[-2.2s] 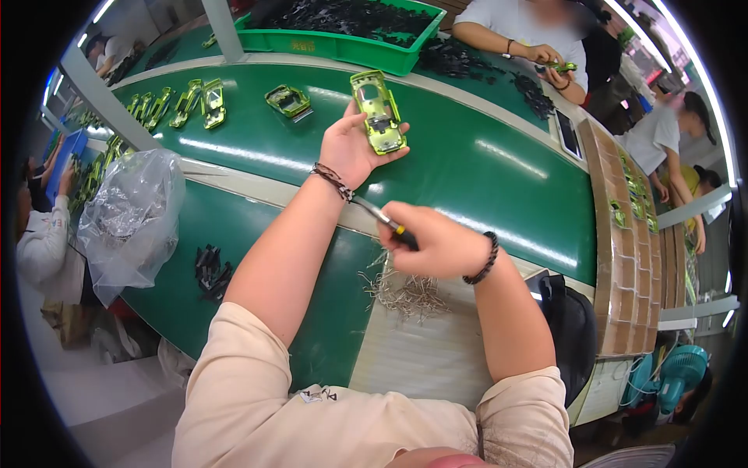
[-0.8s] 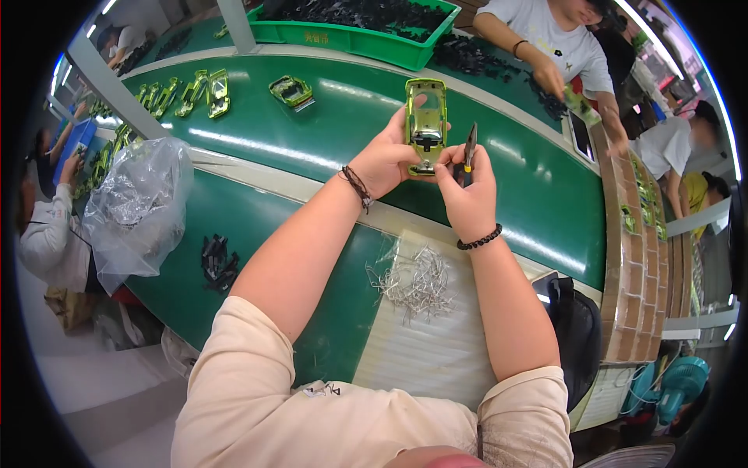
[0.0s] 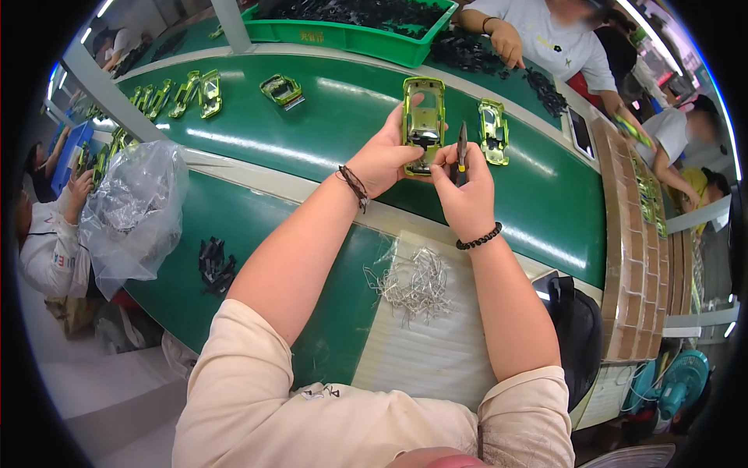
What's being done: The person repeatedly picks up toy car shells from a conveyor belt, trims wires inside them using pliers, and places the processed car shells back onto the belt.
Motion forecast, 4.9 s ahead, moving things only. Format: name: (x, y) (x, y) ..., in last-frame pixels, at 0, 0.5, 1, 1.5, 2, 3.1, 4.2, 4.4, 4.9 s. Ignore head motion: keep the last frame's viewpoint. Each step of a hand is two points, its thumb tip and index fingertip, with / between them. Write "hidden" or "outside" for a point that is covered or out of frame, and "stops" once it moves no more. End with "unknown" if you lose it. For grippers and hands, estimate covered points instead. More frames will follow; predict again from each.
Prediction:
pliers with black and yellow handles: (462, 158) (483, 152) (439, 167) (437, 169) (474, 146) (438, 168) (361, 271) (355, 275) (360, 278)
green toy car shell: (423, 126) (430, 130) (409, 108) (422, 118) (342, 94) (321, 103) stops
green toy car shell: (493, 132) (493, 132) (493, 132) (493, 132) (493, 132) (430, 126) (403, 109) stops
left hand: (423, 155)/(423, 99) (428, 159)/(420, 101) (414, 144)/(398, 88) (410, 151)/(403, 95) (356, 112)/(315, 108) (411, 116)/(429, 115) (381, 99)/(401, 98) stops
right hand: (432, 168)/(447, 162) (450, 161)/(472, 155) (435, 182)/(443, 165) (446, 185)/(446, 164) (484, 168)/(481, 157) (432, 179)/(437, 164) (391, 282)/(388, 270) (392, 285)/(384, 275) (390, 293)/(377, 282)

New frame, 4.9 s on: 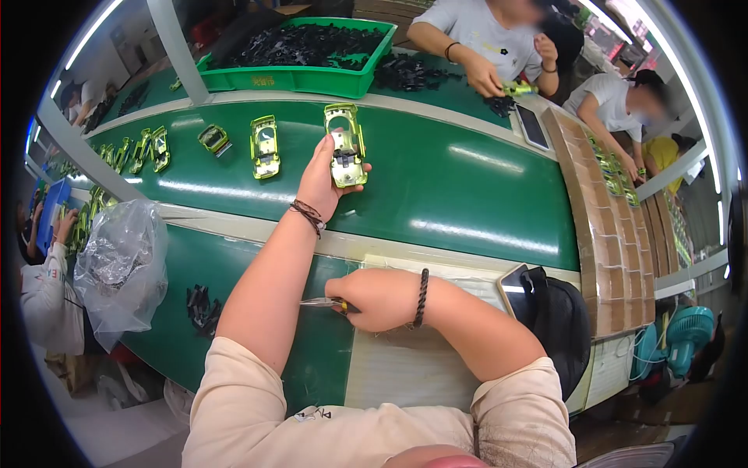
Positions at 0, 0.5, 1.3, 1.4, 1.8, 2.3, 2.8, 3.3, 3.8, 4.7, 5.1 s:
pliers with black and yellow handles: (330, 304) (381, 207) (409, 181) (405, 183) (400, 186) (400, 187) (406, 181) (412, 178) (387, 193) (388, 196) (279, 258)
green toy car shell: (345, 145) (354, 149) (369, 156) (369, 155) (368, 157) (371, 158) (374, 158) (377, 161) (356, 140) (370, 149) (370, 143)
left hand: (328, 136)/(345, 131) (351, 170)/(356, 138) (357, 188)/(373, 146) (356, 189)/(371, 146) (356, 189)/(373, 145) (363, 186)/(373, 144) (375, 185)/(373, 143) (377, 190)/(374, 142) (363, 171)/(344, 128) (369, 182)/(355, 137) (362, 178)/(351, 141)
right hand: (359, 314)/(346, 306) (373, 233)/(378, 217) (392, 187)/(401, 182) (389, 189)/(396, 184) (386, 190)/(391, 185) (388, 194)/(391, 186) (394, 185)/(400, 180) (397, 188)/(404, 178) (381, 209)/(388, 199) (392, 208)/(393, 192) (271, 266)/(258, 256)

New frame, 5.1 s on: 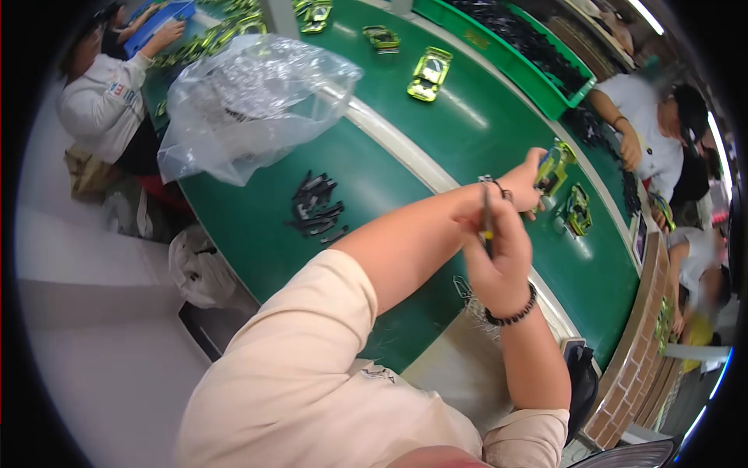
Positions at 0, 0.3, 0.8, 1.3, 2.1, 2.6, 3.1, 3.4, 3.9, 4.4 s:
pliers with black and yellow handles: (486, 225) (313, 173) (317, 175) (504, 168) (582, 220) (586, 222) (577, 225) (576, 227) (581, 223) (594, 231)
green toy car shell: (554, 168) (551, 166) (545, 160) (546, 152) (576, 191) (577, 195) (577, 194) (566, 194) (562, 201) (567, 190)
small black plastic part: hidden hidden hidden (458, 181) (551, 215) (562, 213) hidden hidden hidden hidden
left hand: (538, 194)/(547, 157) (536, 189)/(547, 152) (530, 189)/(538, 151) (538, 181)/(539, 154) (561, 214)/(564, 164) (562, 213)/(566, 165) (557, 222)/(571, 172) (553, 226)/(568, 192) (544, 227)/(572, 199) (560, 220)/(569, 188)
right hand: (465, 224)/(468, 209) (337, 188)/(322, 171) (331, 194)/(322, 178) (471, 190)/(483, 174) (555, 221)/(566, 216) (563, 217)/(572, 212) (563, 220)/(569, 219) (559, 222)/(564, 222) (562, 221)/(568, 222) (574, 222)/(588, 222)

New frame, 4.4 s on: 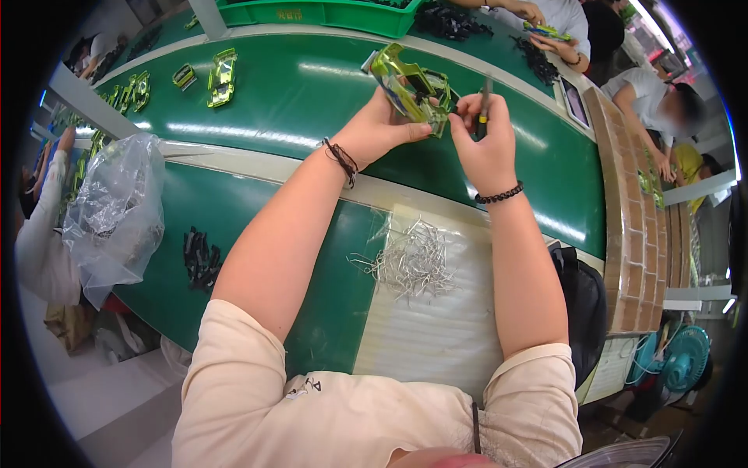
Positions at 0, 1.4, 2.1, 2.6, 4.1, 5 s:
pliers with black and yellow handles: (483, 113) (458, 128) (441, 132) (393, 200) (365, 203) (403, 171)
green toy car shell: (404, 89) (418, 91) (292, 73) (261, 80) stops
green toy car shell: (436, 90) (436, 90) (436, 90) (436, 90) (365, 78) (371, 72)
left hand: (428, 126)/(425, 86) (413, 110)/(427, 76) (281, 66)/(280, 69) (343, 67)/(331, 37) (359, 75)/(373, 73) (368, 94)/(378, 66)
right hand: (452, 118)/(468, 107) (437, 126)/(442, 121) (432, 146)/(437, 136) (416, 224)/(419, 213) (396, 233)/(393, 217) (392, 212)/(397, 189)

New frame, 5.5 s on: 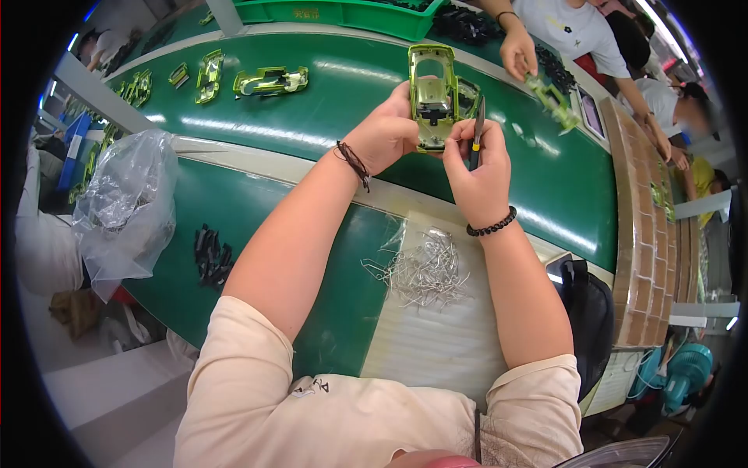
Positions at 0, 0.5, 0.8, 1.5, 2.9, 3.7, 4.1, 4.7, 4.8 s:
pliers with black and yellow handles: (477, 138) (473, 140) (468, 142) (445, 133) (446, 144) (414, 179) (380, 242) (389, 243) (401, 238)
green toy car shell: (432, 98) (433, 98) (432, 101) (408, 85) (431, 95) (329, 65) (314, 73) stops
green toy car shell: (466, 98) (466, 98) (466, 98) (466, 98) (466, 98) (466, 98) (466, 98) (436, 92) (437, 78)
left hand: (414, 138)/(437, 83) (414, 138)/(438, 81) (434, 132)/(435, 82) (416, 115)/(405, 69) (423, 130)/(422, 81) (332, 80)/(321, 69) (396, 95)/(393, 54) (415, 113)/(397, 98) (411, 93)/(392, 67)
right hand: (446, 142)/(461, 135) (444, 145)/(457, 138) (445, 147)/(455, 137) (435, 155)/(457, 136) (455, 165)/(456, 147) (435, 201)/(440, 188) (414, 258)/(411, 243) (421, 255)/(415, 244) (425, 254)/(419, 243)

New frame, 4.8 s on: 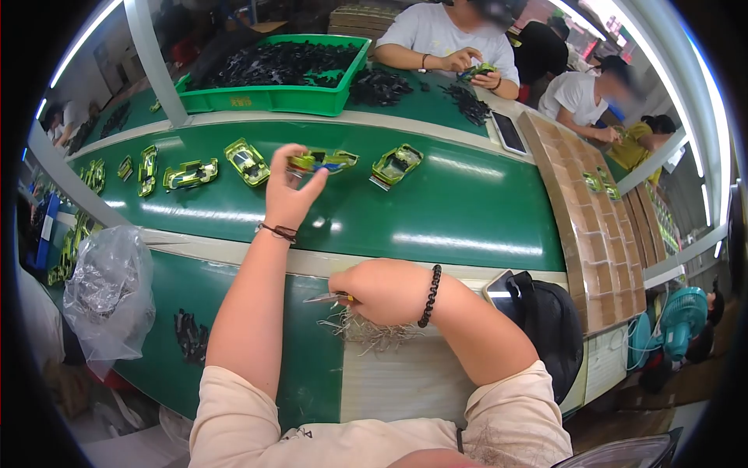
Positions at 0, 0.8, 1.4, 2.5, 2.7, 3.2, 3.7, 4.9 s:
pliers with black and yellow handles: (333, 298) (406, 178) (398, 187) (393, 195) (393, 197) (389, 200) (374, 203) (373, 206)
green toy car shell: (324, 161) (334, 180) (331, 184) (333, 184) (334, 185) (334, 186) (342, 183) (334, 180)
left hand: (321, 169)/(302, 149) (326, 166)/(343, 151) (343, 208)/(342, 148) (345, 211)/(341, 145) (344, 210)/(344, 145) (350, 200)/(342, 146) (359, 202)/(342, 145) (348, 197)/(336, 148)
right hand: (356, 308)/(350, 299) (371, 192)/(388, 185) (369, 194)/(382, 192) (368, 197)/(378, 199) (367, 200)/(377, 201) (364, 203)/(373, 203) (373, 213)/(371, 200) (378, 221)/(376, 204)

